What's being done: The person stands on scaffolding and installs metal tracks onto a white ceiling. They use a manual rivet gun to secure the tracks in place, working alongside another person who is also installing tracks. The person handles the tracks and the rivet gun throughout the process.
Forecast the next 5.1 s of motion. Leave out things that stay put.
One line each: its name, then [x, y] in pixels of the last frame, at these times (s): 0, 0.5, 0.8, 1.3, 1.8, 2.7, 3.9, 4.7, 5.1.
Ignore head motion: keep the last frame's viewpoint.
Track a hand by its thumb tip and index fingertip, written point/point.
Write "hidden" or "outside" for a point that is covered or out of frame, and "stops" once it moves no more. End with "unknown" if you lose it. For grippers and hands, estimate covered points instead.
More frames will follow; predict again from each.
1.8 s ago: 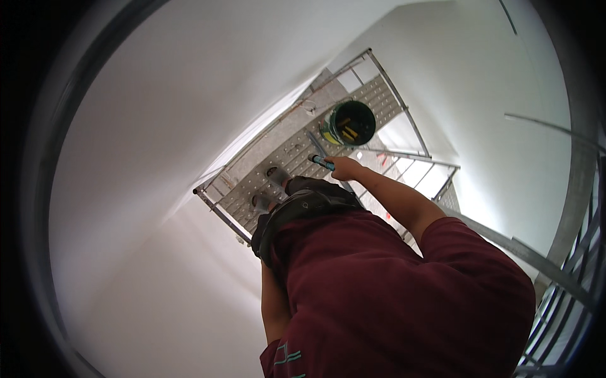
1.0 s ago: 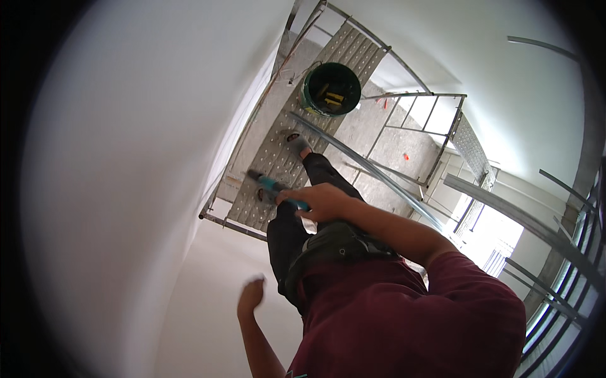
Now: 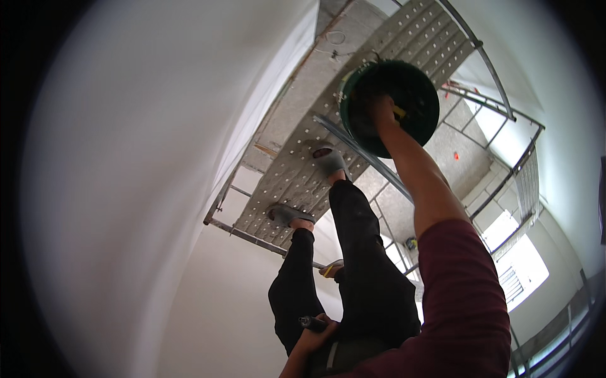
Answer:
teal and black rivet gun: [314, 324] [297, 304] [278, 277] [246, 276] hidden hidden hidden hidden hidden
yellow-handled tin snips: [397, 112] [400, 131] [365, 196] [256, 225] [173, 360] outside outside stops
left hand: [337, 326]/[332, 328] [323, 303]/[325, 290] [302, 286]/[302, 263] [262, 290]/[267, 270] [202, 359]/[197, 352] outside outside outside outside
right hand: [373, 109]/[373, 103] [412, 155]/[410, 129] [386, 205]/[382, 193] [272, 245]/[270, 227] [187, 366]/[178, 356] outside outside stops

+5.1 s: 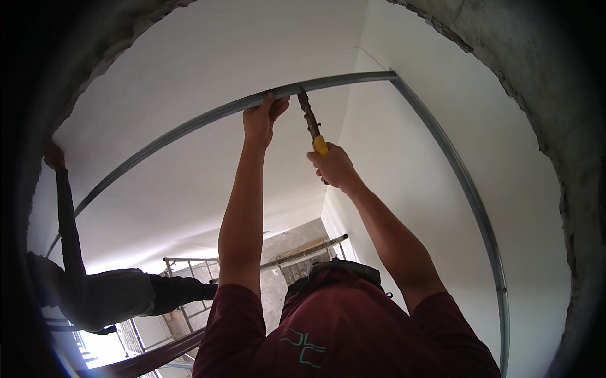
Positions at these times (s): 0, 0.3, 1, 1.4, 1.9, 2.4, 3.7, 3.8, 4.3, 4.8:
yellow-handled tin snips: [316, 136] [314, 139] [347, 341] outside hidden hidden hidden hidden hidden hidden
long metal track: [218, 113] [247, 97] hidden hidden [271, 51] [205, 70] [198, 79] [208, 73] [231, 64] [197, 66]
left hand: [270, 94]/[276, 92] [269, 93]/[273, 94] [239, 80]/[242, 75] [275, 133]/[269, 133] [302, 120]/[308, 107] unknown
right hand: [310, 156]/[317, 161] [310, 162]/[314, 151] [342, 339]/[339, 336] [359, 376]/[353, 373] [385, 248]/[385, 243] [321, 58]/[319, 36] [347, 65]/[344, 55] [353, 61]/[353, 55] [365, 51]/[370, 53] [372, 51]/[375, 48]

